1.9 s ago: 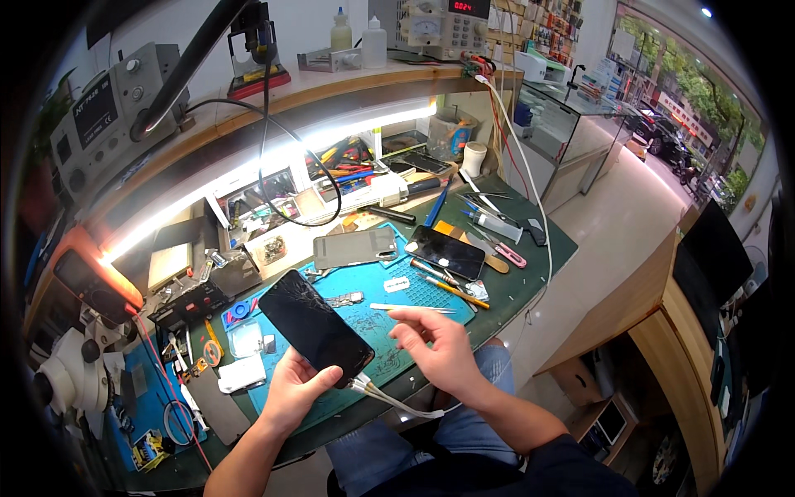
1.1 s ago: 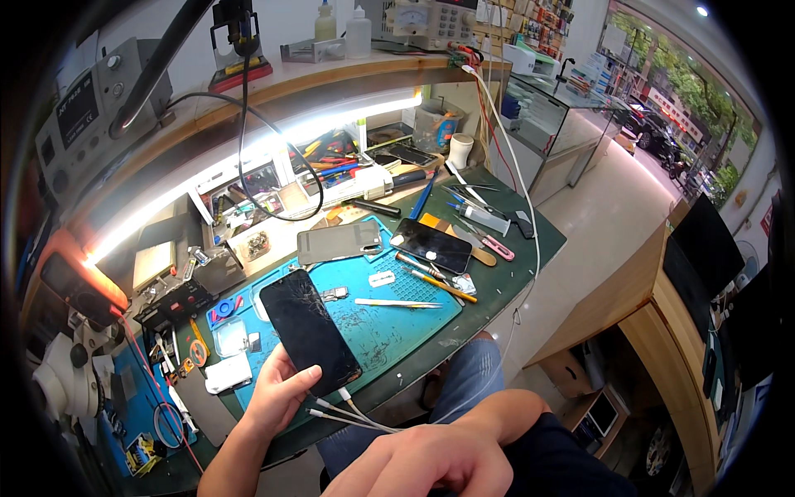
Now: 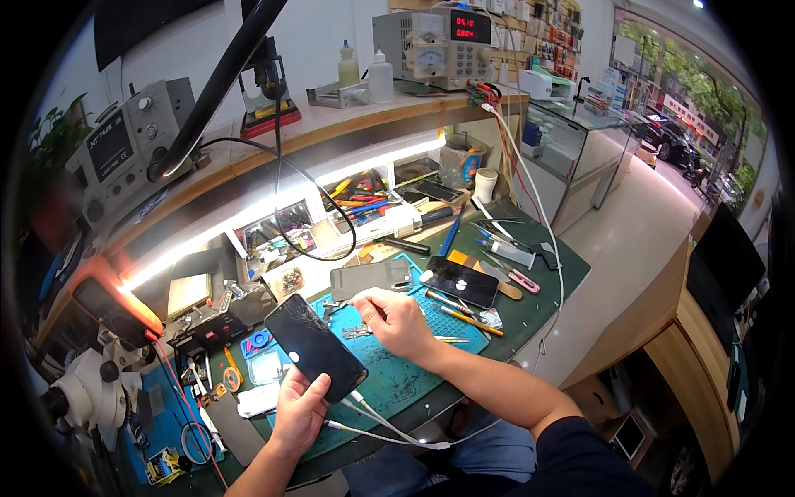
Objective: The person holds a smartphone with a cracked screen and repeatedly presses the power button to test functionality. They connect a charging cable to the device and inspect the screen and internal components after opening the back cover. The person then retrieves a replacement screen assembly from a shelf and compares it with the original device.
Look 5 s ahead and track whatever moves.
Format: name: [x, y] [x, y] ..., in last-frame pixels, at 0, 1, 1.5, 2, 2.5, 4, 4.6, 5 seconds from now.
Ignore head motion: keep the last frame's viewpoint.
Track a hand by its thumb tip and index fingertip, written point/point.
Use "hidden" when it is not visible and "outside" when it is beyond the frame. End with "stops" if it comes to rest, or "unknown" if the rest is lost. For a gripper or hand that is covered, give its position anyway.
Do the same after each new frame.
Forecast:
black smartphone with cracked screen: [316, 347] [334, 356] [336, 357] [336, 358] [336, 357] [337, 359] [336, 358] [318, 352]
left hand: [325, 377]/[326, 356] [343, 391]/[344, 367] [341, 394]/[344, 369] [339, 393]/[343, 372] [343, 396]/[345, 370] [337, 392]/[342, 374] [341, 389]/[349, 373] [325, 379]/[330, 362]
right hand: [360, 301]/[356, 300] [343, 306]/[336, 309] [340, 309]/[332, 305] [338, 309]/[332, 304] [338, 309]/[332, 305] [340, 310]/[334, 306] [341, 307]/[334, 306] [351, 290]/[343, 291]

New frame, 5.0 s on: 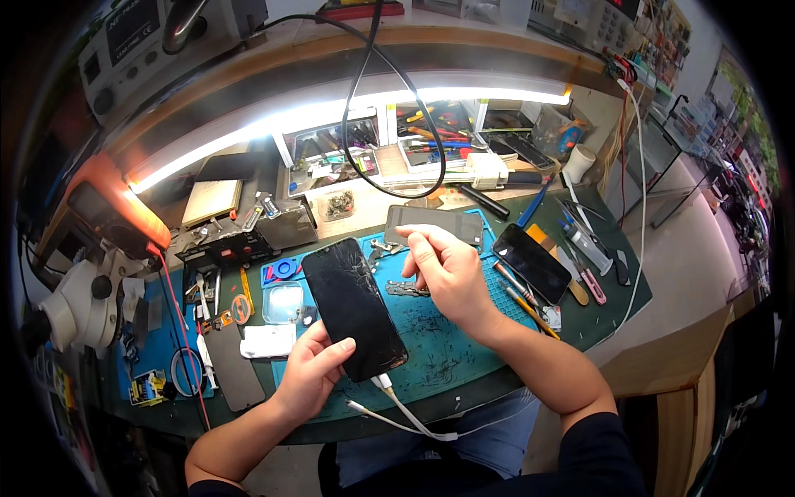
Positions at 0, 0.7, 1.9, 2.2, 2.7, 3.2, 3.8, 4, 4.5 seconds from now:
black smartphone with cracked screen: [354, 309] [365, 329] stops
small flat black square piece: [307, 316] [307, 316] [307, 316] [307, 316] [311, 321] [346, 328] [349, 324] [347, 322] [348, 329]
left hand: [352, 341]/[362, 319] [355, 346]/[351, 356] [265, 287]/[270, 270] [308, 330]/[308, 297] [311, 330]/[308, 312] [331, 334]/[335, 328] [344, 340]/[335, 303] [345, 338]/[333, 307] [337, 336]/[343, 332]
right hand: [413, 240]/[400, 237] [377, 304]/[374, 282] [425, 244]/[415, 230] [441, 233]/[427, 213] [436, 234]/[424, 217] [365, 330]/[355, 306] [371, 322]/[360, 315] [370, 320]/[359, 315] [365, 333]/[357, 322]

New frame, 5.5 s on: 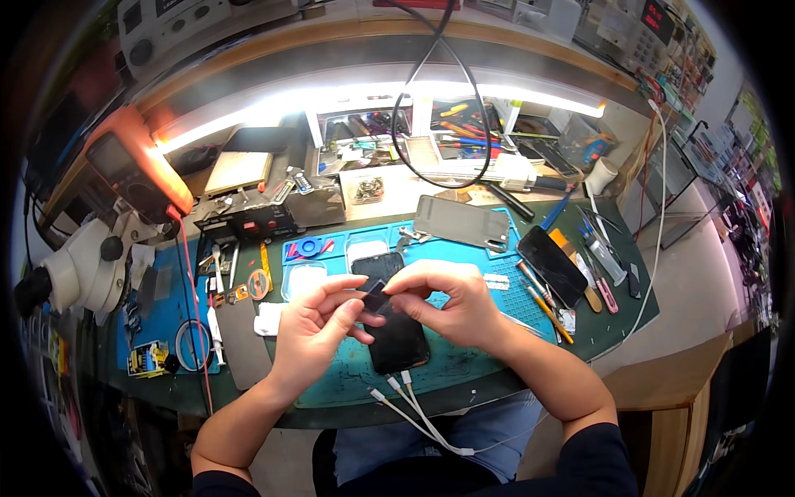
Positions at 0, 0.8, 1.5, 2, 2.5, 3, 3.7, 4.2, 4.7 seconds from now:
small flat black square piece: [375, 297] [378, 300] [428, 260] [220, 382] [101, 443] hidden hidden hidden hidden
left hand: [355, 304]/[364, 281] [369, 311]/[382, 299] [306, 446]/[291, 432] [341, 487]/[307, 477] outside outside unknown
right hand: [402, 301]/[392, 291] [402, 305]/[390, 286] [448, 257]/[436, 249] [453, 268]/[446, 252] [238, 452]/[225, 437] unknown

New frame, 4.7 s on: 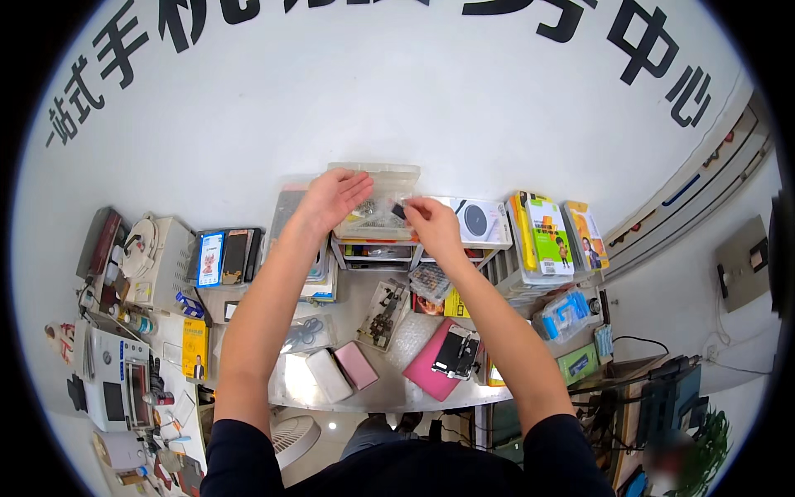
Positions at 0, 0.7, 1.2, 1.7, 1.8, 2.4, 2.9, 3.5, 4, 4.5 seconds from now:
translucent plastic box with hinged lid: [374, 201] [381, 210] [383, 218] [383, 218] [383, 218] hidden hidden hidden hidden hidden
left hand: [348, 174]/[357, 175] [380, 234]/[386, 211] [360, 225]/[356, 199] [478, 450]/[495, 448] [433, 474]/[451, 466] outside outside outside outside outside
right hand: [410, 208]/[411, 201] [449, 391]/[448, 385] [459, 447]/[458, 441] outside outside outside outside outside outside outside

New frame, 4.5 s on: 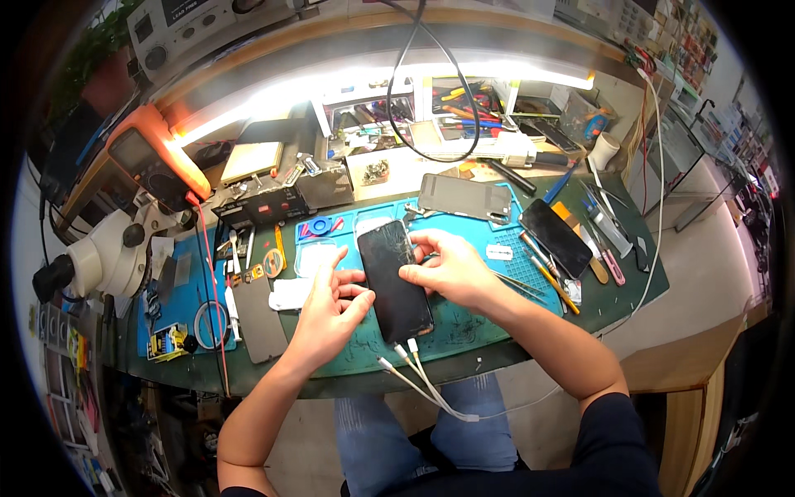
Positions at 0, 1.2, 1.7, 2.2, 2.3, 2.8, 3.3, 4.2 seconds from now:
black smartphone with cracked screen: [395, 282] [371, 244] [368, 243] [345, 262] [345, 261] [364, 255] [377, 243] [376, 246]
left hand: [368, 295]/[344, 252] [369, 262]/[369, 230] [364, 260]/[375, 239] [344, 260]/[381, 247] [343, 261]/[381, 247] [360, 265]/[379, 240] [368, 268]/[363, 226] [354, 260]/[361, 227]
right hand: [403, 274]/[406, 244] [412, 244]/[402, 224] [401, 262]/[390, 232] [389, 301]/[365, 273] [389, 300]/[365, 271] [402, 258]/[384, 233] [408, 248]/[399, 232] [405, 251]/[395, 237]

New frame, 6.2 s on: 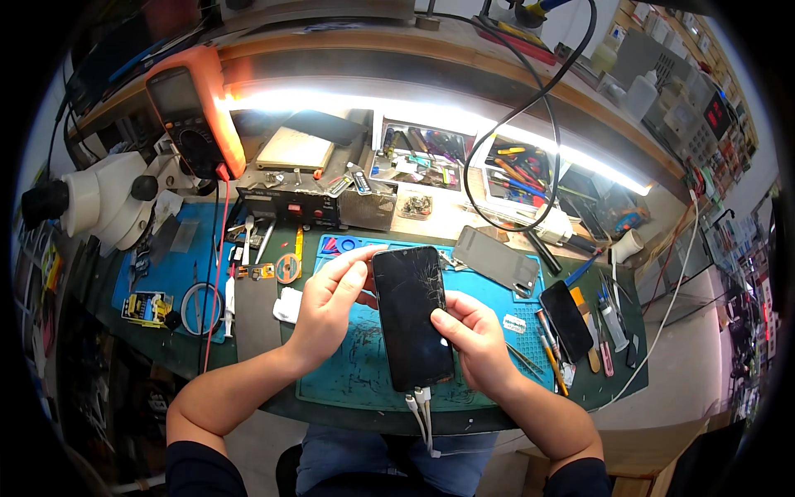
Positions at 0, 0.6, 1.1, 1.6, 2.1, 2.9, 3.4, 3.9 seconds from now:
left hand: [360, 264]/[384, 251] [371, 273]/[368, 268] [366, 277]/[379, 282] [389, 296]/[406, 293] [386, 293]/[403, 291] [410, 320]/[410, 289] [412, 322]/[412, 297] [408, 314]/[412, 297]
right hand: [436, 315]/[421, 299] [422, 318]/[405, 307] [429, 308]/[418, 296] [440, 307]/[425, 294] [437, 306]/[425, 296] [439, 305]/[423, 295] [442, 302]/[426, 298] [447, 295]/[428, 290]

